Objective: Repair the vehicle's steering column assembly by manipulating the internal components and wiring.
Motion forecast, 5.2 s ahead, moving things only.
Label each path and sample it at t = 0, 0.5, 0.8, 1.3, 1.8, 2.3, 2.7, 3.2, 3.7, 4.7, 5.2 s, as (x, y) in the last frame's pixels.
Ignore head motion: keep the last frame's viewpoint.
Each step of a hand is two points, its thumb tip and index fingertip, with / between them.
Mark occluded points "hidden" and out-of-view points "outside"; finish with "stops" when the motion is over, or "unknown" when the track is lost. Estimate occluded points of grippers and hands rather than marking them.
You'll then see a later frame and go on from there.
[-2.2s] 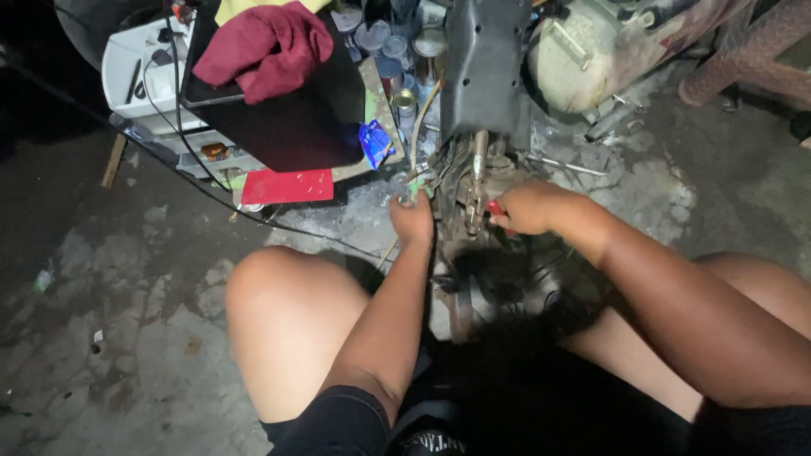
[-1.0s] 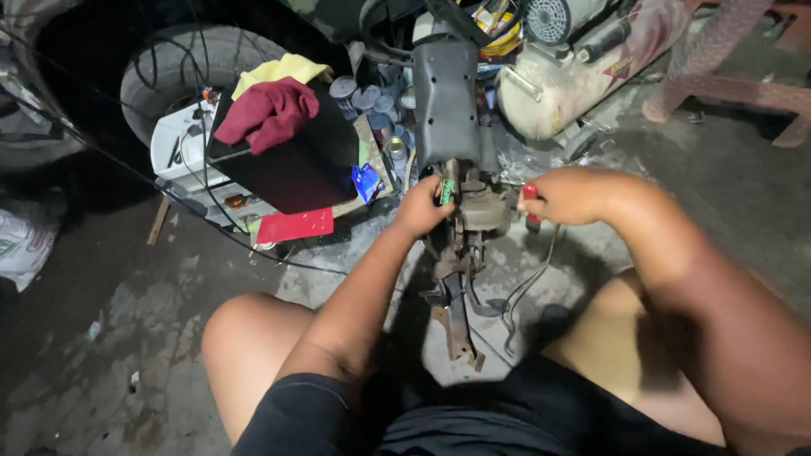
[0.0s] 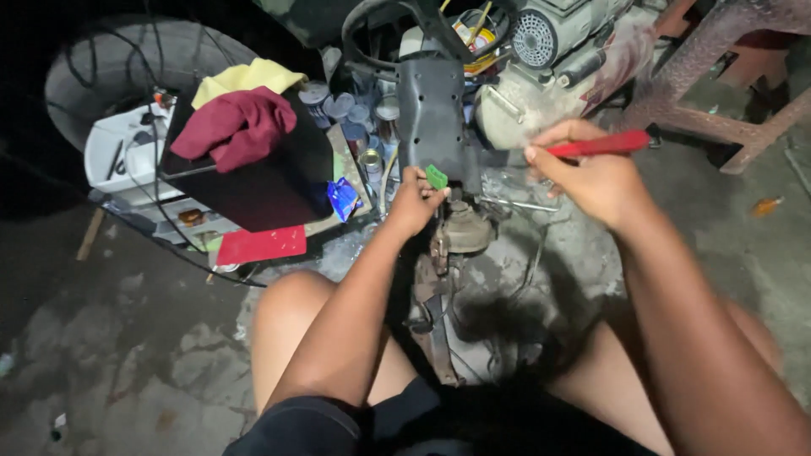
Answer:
red-handled brush: (568, 149) (532, 149) (521, 161) (491, 164) (495, 173) (493, 166) stops
green wiring connector: (436, 177) (448, 181) (461, 187) (457, 192) stops
left hand: (447, 191)/(427, 181) (453, 199)/(441, 175) (461, 208)/(456, 178) (457, 212)/(457, 176) (449, 217)/(452, 185) (452, 219)/(455, 187) (448, 218)/(454, 184) (455, 216)/(456, 185) (456, 216)/(455, 186) (455, 215)/(453, 184) (448, 217)/(452, 183)
right hand: (529, 156)/(532, 145) (525, 142)/(504, 151) (484, 174)/(490, 160) (462, 180)/(463, 173) (464, 192)/(467, 182) (464, 188)/(466, 178) (465, 186)/(465, 179) (466, 182)/(471, 184) (461, 179)/(466, 178) (462, 180)/(467, 180) (469, 178)/(475, 183)

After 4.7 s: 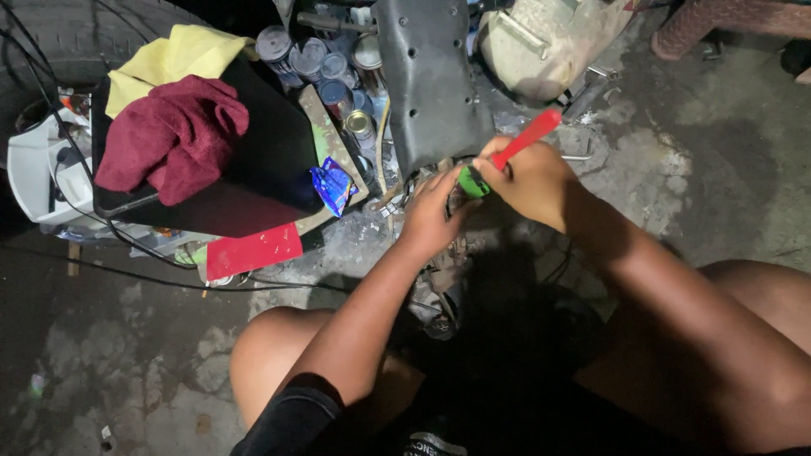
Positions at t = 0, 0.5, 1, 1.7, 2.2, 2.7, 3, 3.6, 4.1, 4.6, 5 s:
red-handled brush: (509, 151) (515, 148) (510, 156) (507, 158) (517, 152) (527, 147) (513, 159) (516, 152) (525, 152) (541, 137) (533, 141)
right hand: (479, 169)/(485, 166) (489, 169)/(496, 171) (484, 179)/(483, 168) (482, 177)/(482, 169) (491, 180)/(488, 168) (493, 164)/(485, 155) (487, 173)/(479, 164) (481, 169)/(480, 166) (485, 164)/(487, 164) (503, 142)/(493, 147) (495, 148)/(490, 150)

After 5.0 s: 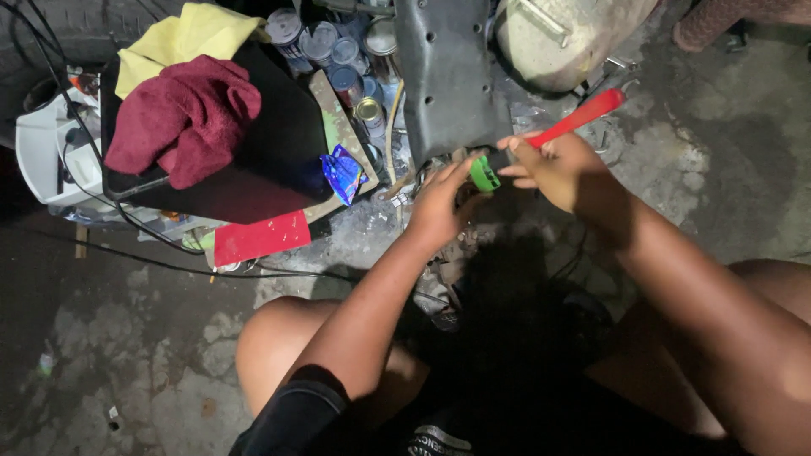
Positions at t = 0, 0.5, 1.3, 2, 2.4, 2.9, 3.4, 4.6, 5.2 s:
red-handled brush: (551, 133) (519, 178) (533, 158) (534, 156) (524, 164) (546, 146) (538, 148) (537, 148) (528, 151)
right hand: (512, 139)/(505, 142) (493, 175)/(481, 163) (494, 161)/(494, 151) (499, 157)/(499, 155) (498, 172)/(501, 163) (506, 160)/(509, 155) (494, 178)/(502, 165) (501, 167)/(518, 173) (498, 178)/(519, 182)

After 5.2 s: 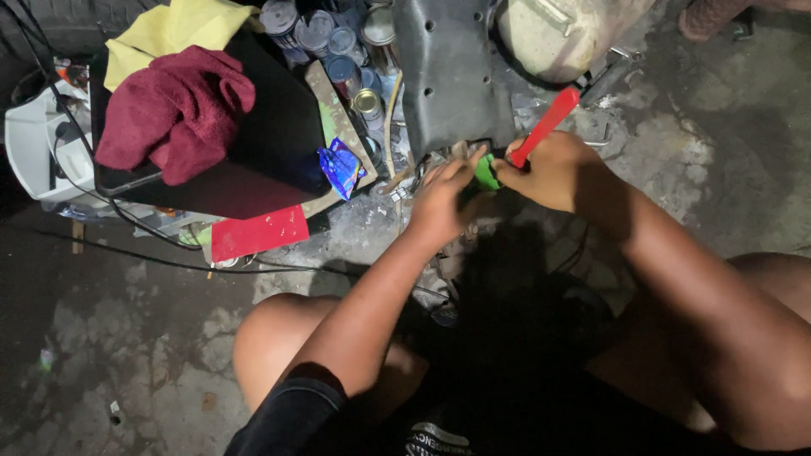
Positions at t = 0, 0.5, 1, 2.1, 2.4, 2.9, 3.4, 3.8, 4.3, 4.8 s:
red-handled brush: (530, 143) (530, 137) (530, 134) (528, 135) (528, 137) (528, 133) (520, 127) (516, 135) (580, 116) (618, 212)
green wiring connector: (487, 174) (487, 172) (486, 175) (483, 173) (483, 173) (483, 172) (483, 174) (477, 174) (475, 173) (469, 186)
left hand: (485, 202)/(486, 148) (485, 198)/(482, 146) (476, 203)/(480, 157) (472, 199)/(479, 146) (473, 196)/(478, 145) (479, 195)/(478, 148) (479, 194)/(477, 145) (478, 191)/(472, 144) (481, 195)/(473, 154) (480, 201)/(469, 181)
right hand: (499, 171)/(521, 175) (491, 162)/(517, 168) (492, 155)/(518, 166) (498, 162)/(522, 177) (496, 167)/(520, 179) (493, 160)/(525, 171) (483, 148)/(514, 157) (483, 161)/(515, 171) (532, 142)/(550, 152) (594, 239)/(582, 235)

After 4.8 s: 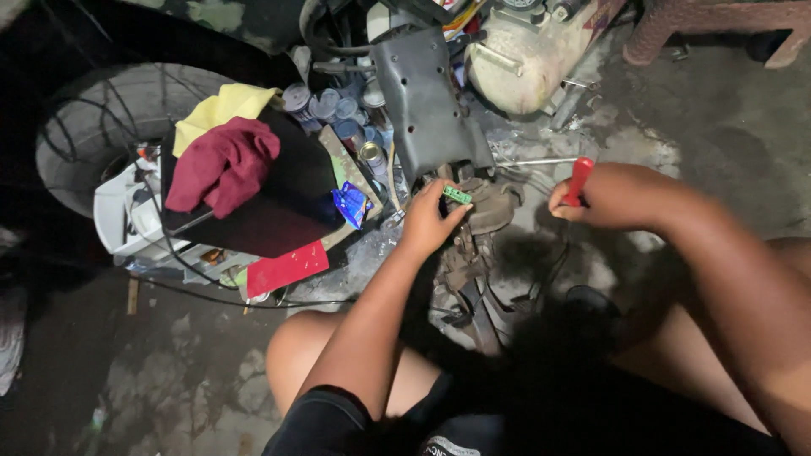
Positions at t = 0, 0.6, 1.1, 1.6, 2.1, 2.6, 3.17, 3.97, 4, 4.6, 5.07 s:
red-handled brush: (575, 190) (629, 171) (635, 190) (653, 205) (579, 169) (481, 164) (468, 167) (476, 164) (477, 164) (478, 157) (475, 143)
small black wiring connector: hidden hidden (398, 217) (407, 196) (437, 182) (442, 178) (437, 181) (444, 188) stops
left hand: (468, 206)/(457, 192) (463, 256)/(438, 234) (408, 215)/(388, 207) (421, 190)/(409, 184) (445, 179)/(440, 166) (446, 181)/(447, 164) (442, 186)/(437, 174) (449, 193)/(446, 176) (449, 192)/(446, 175) (456, 193)/(451, 176) (452, 191)/(444, 175)
right hand: (560, 215)/(553, 216) (612, 196)/(593, 191) (617, 213)/(601, 205) (624, 231)/(608, 224) (551, 191)/(551, 191) (459, 173)/(452, 160) (449, 175)/(446, 169) (453, 188)/(452, 176) (454, 189)/(454, 177) (452, 184)/(456, 175) (446, 165)/(453, 161)

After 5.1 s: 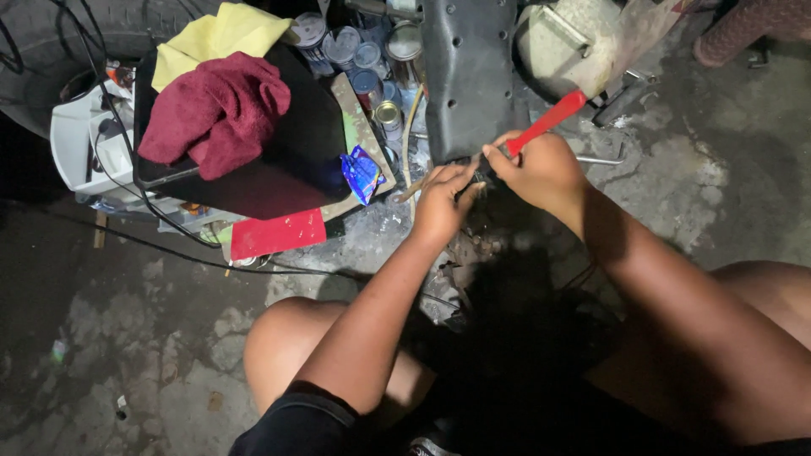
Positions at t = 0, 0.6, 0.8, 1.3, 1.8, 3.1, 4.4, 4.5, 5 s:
red-handled brush: (526, 137) (541, 137) (564, 151) (703, 202) (789, 226) (611, 285) (506, 252) (502, 249) (506, 256)
small black wiring connector: (476, 176) (436, 175) (409, 172) hidden hidden hidden hidden hidden hidden
left hand: (482, 186)/(477, 164) (448, 172)/(451, 153) (413, 167)/(423, 162) (419, 188)/(378, 196) (422, 278)/(449, 267) (480, 348)/(460, 347) (467, 332)/(459, 332) (472, 333)/(461, 331) (485, 337)/(460, 330)
right hand: (485, 157)/(493, 153) (513, 154)/(528, 171) (547, 171)/(574, 194) (661, 234)/(684, 253) (731, 253)/(729, 248) (585, 306)/(657, 304) (491, 254)/(481, 244) (490, 251)/(479, 239) (503, 273)/(496, 264)

